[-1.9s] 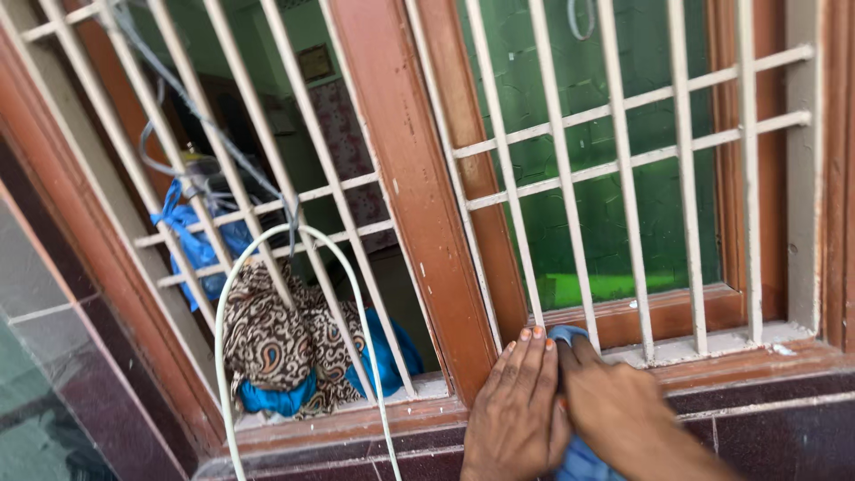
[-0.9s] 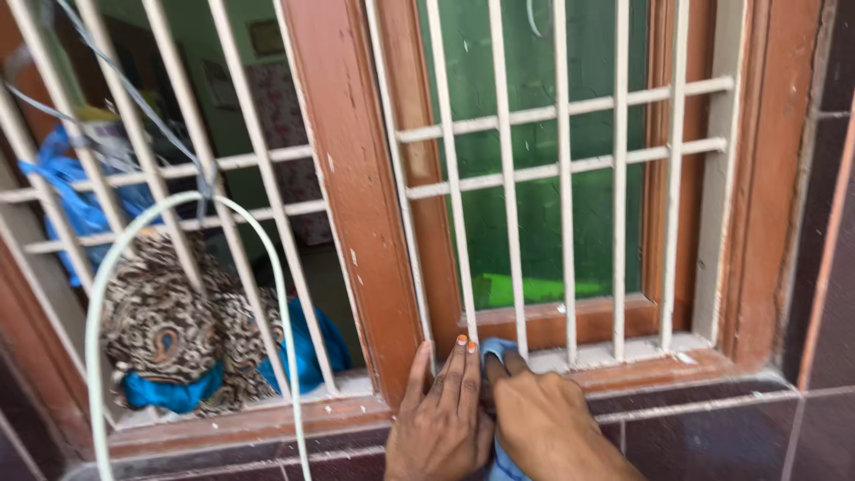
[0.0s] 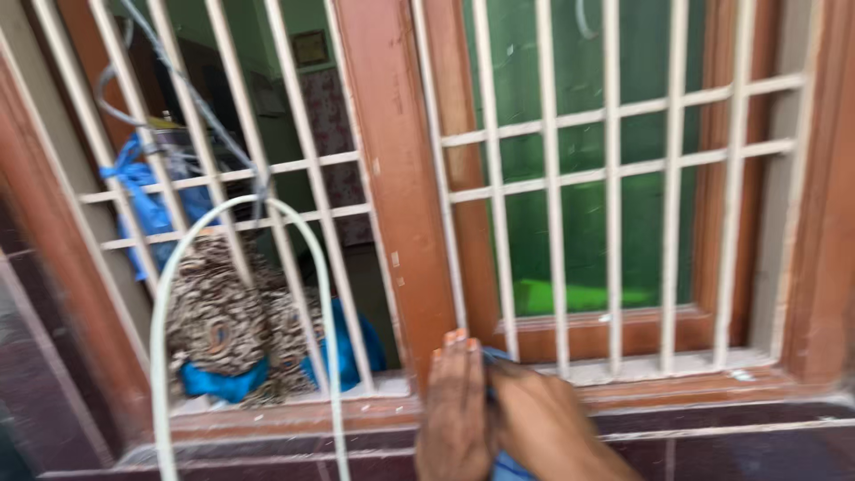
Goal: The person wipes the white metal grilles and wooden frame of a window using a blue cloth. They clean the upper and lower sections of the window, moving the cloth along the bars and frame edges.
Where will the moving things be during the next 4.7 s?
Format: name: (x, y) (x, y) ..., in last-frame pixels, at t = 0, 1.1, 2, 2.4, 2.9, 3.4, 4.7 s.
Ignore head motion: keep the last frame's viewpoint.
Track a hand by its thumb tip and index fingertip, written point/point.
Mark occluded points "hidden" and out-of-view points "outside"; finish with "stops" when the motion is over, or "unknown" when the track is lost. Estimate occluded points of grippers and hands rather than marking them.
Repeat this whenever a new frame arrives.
blue cleaning cloth: (500, 408) (520, 416) (561, 406) (635, 390) (631, 399) (707, 401) (841, 387)
left hand: (474, 396)/(463, 337) (487, 402)/(477, 341) (482, 397)/(475, 345) (484, 394)/(478, 345) (484, 401)/(482, 355) (487, 408)/(490, 365) (492, 391)/(485, 377)
right hand: (500, 402)/(485, 376) (533, 399)/(527, 386) (587, 380)/(575, 362) (659, 377)/(665, 337) (654, 382)/(659, 349) (720, 391)/(717, 357) outside

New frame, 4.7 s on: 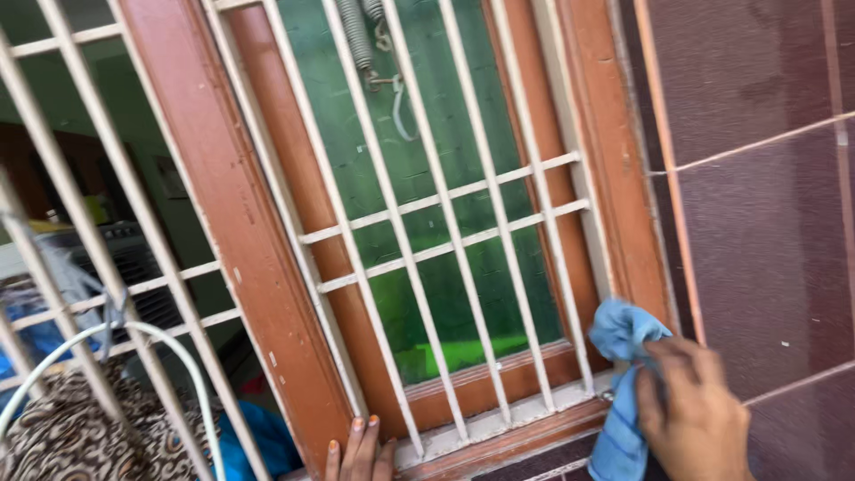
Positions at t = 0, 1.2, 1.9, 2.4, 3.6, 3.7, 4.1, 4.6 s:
blue cleaning cloth: (623, 374) (594, 383) (548, 361) (524, 293) (526, 377) (509, 341) (446, 367) (396, 334)
left hand: (394, 447)/(388, 434) (385, 462)/(385, 439) (382, 467)/(380, 442) (381, 461)/(379, 440) (380, 462)/(376, 441) (382, 461)/(376, 440) (377, 464)/(374, 444) (382, 448)/(375, 440)
right hand: (638, 362)/(647, 336) (588, 389)/(592, 351) (552, 361)/(580, 336) (529, 266)/(547, 256) (529, 382)/(534, 335) (510, 343)/(520, 309) (456, 369)/(467, 337) (401, 322)/(415, 278)

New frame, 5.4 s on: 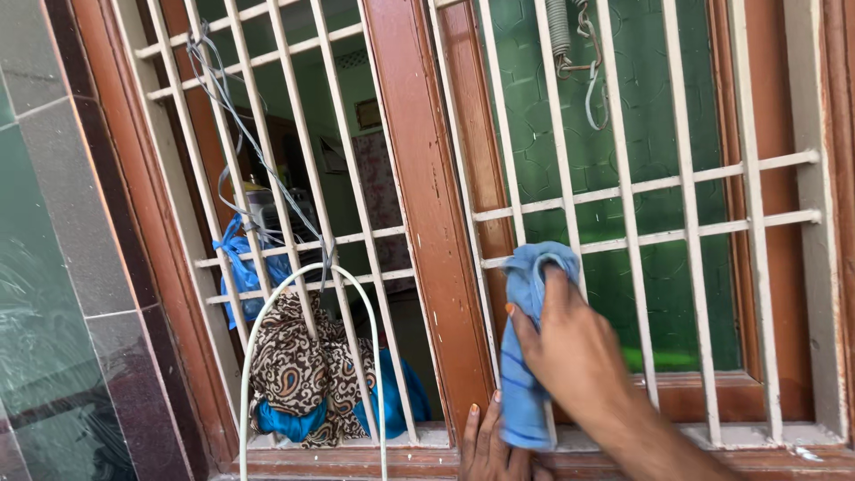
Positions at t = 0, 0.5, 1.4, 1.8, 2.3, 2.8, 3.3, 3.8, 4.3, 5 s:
blue cleaning cloth: (528, 327) (554, 397) (545, 267) (538, 262) (609, 269) (619, 274) (644, 261) (674, 290) (753, 249) (694, 156)
left hand: (534, 448)/(521, 427) (521, 430)/(520, 424) (524, 424)/(519, 437) (522, 427)/(517, 436) (520, 424)/(517, 434) (521, 426)/(517, 434) (606, 412)/(591, 351) (611, 288)/(613, 216) (609, 295)/(607, 232) (608, 294)/(602, 231)
right hand: (520, 312)/(551, 275) (568, 423)/(571, 362) (565, 268)/(558, 251) (556, 280)/(544, 253) (611, 264)/(615, 247) (617, 278)/(621, 252) (658, 273)/(657, 243) (691, 294)/(694, 258) (733, 240)/(735, 169) (722, 22)/(687, 72)

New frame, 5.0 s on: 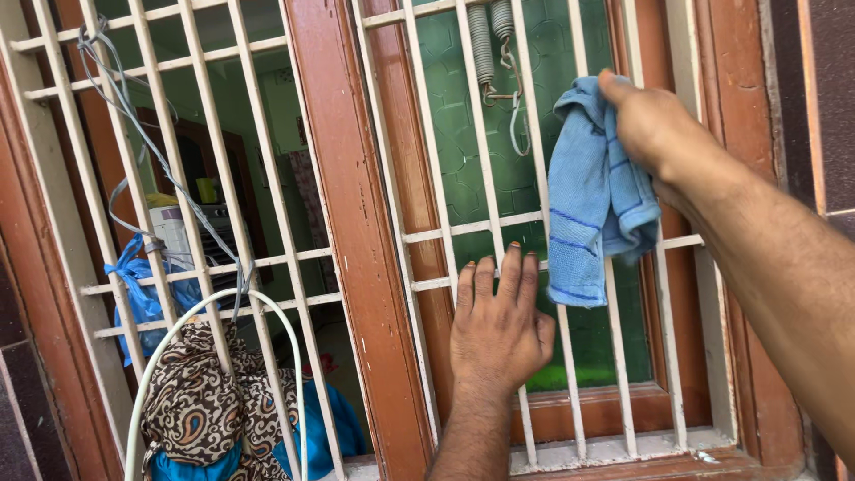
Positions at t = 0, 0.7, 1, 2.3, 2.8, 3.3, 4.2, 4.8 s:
blue cleaning cloth: (594, 187) (576, 115) (572, 190) (525, 461) (454, 393) (426, 355) (426, 407) (432, 423)
left hand: (530, 313)/(522, 254) (526, 313)/(516, 254) (521, 316)/(513, 256) (484, 424)/(475, 421) (449, 410)/(437, 368) (423, 374)/(388, 321) (393, 388)/(377, 342) (415, 416)/(389, 367)
right hand: (608, 76)/(585, 115) (568, 30)/(557, 55) (570, 115)/(552, 123) (508, 400)/(497, 405) (465, 361)/(459, 334) (440, 330)/(429, 305) (426, 410)/(428, 387) (428, 439)/(435, 415)

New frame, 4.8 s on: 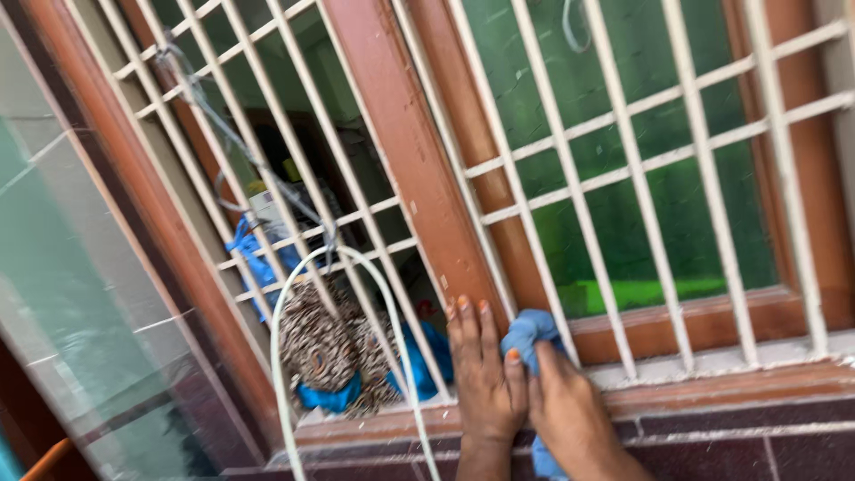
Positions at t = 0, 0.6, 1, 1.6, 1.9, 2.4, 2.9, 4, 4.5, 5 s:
blue cleaning cloth: (532, 354) (515, 340) (508, 305) (510, 320) (530, 382) (533, 374) (537, 255) (668, 307) (651, 363) (706, 312)
left hand: (512, 349)/(480, 304) (504, 340)/(481, 301) (507, 338)/(485, 296) (508, 336)/(486, 296) (505, 338)/(485, 299) (508, 342)/(489, 299) (512, 341)/(487, 299) (648, 313)/(606, 277) (640, 411)/(632, 418) (682, 292)/(662, 271)
right hand: (529, 369)/(535, 346) (504, 314)/(512, 276) (493, 269)/(502, 234) (499, 276)/(504, 243) (521, 356)/(527, 321) (530, 360)/(527, 315) (549, 285)/(534, 222) (653, 269)/(660, 226) (672, 403)/(639, 343) (753, 304)/(714, 270)

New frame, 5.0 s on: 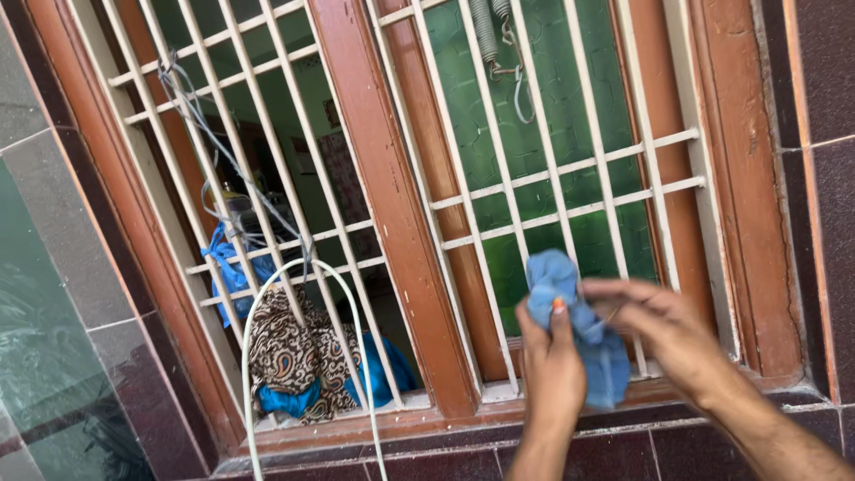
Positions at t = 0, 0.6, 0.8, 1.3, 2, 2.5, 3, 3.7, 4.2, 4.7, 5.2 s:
blue cleaning cloth: (572, 318) (559, 259) (564, 318) (551, 235) (576, 258) (607, 325) (579, 252) (658, 329) (680, 233) (706, 320) (687, 216)
left hand: (554, 302)/(547, 290) (575, 265)/(547, 261) (601, 339)/(566, 319) (580, 258)/(551, 243) (628, 274)/(580, 242) (634, 315)/(617, 318) (624, 258)/(607, 247) (691, 375)/(663, 314) (703, 262)/(658, 218) (703, 353)/(682, 314) (687, 254)/(664, 212)
right hand: (602, 314)/(582, 291) (622, 353)/(632, 306) (618, 365)/(630, 320) (625, 358)/(633, 324) (670, 351)/(670, 324) (687, 337)/(693, 310) (692, 343)/(692, 312) (656, 366)/(664, 344) (734, 341)/(750, 309) (738, 352)/(755, 317) (741, 347)/(745, 313)

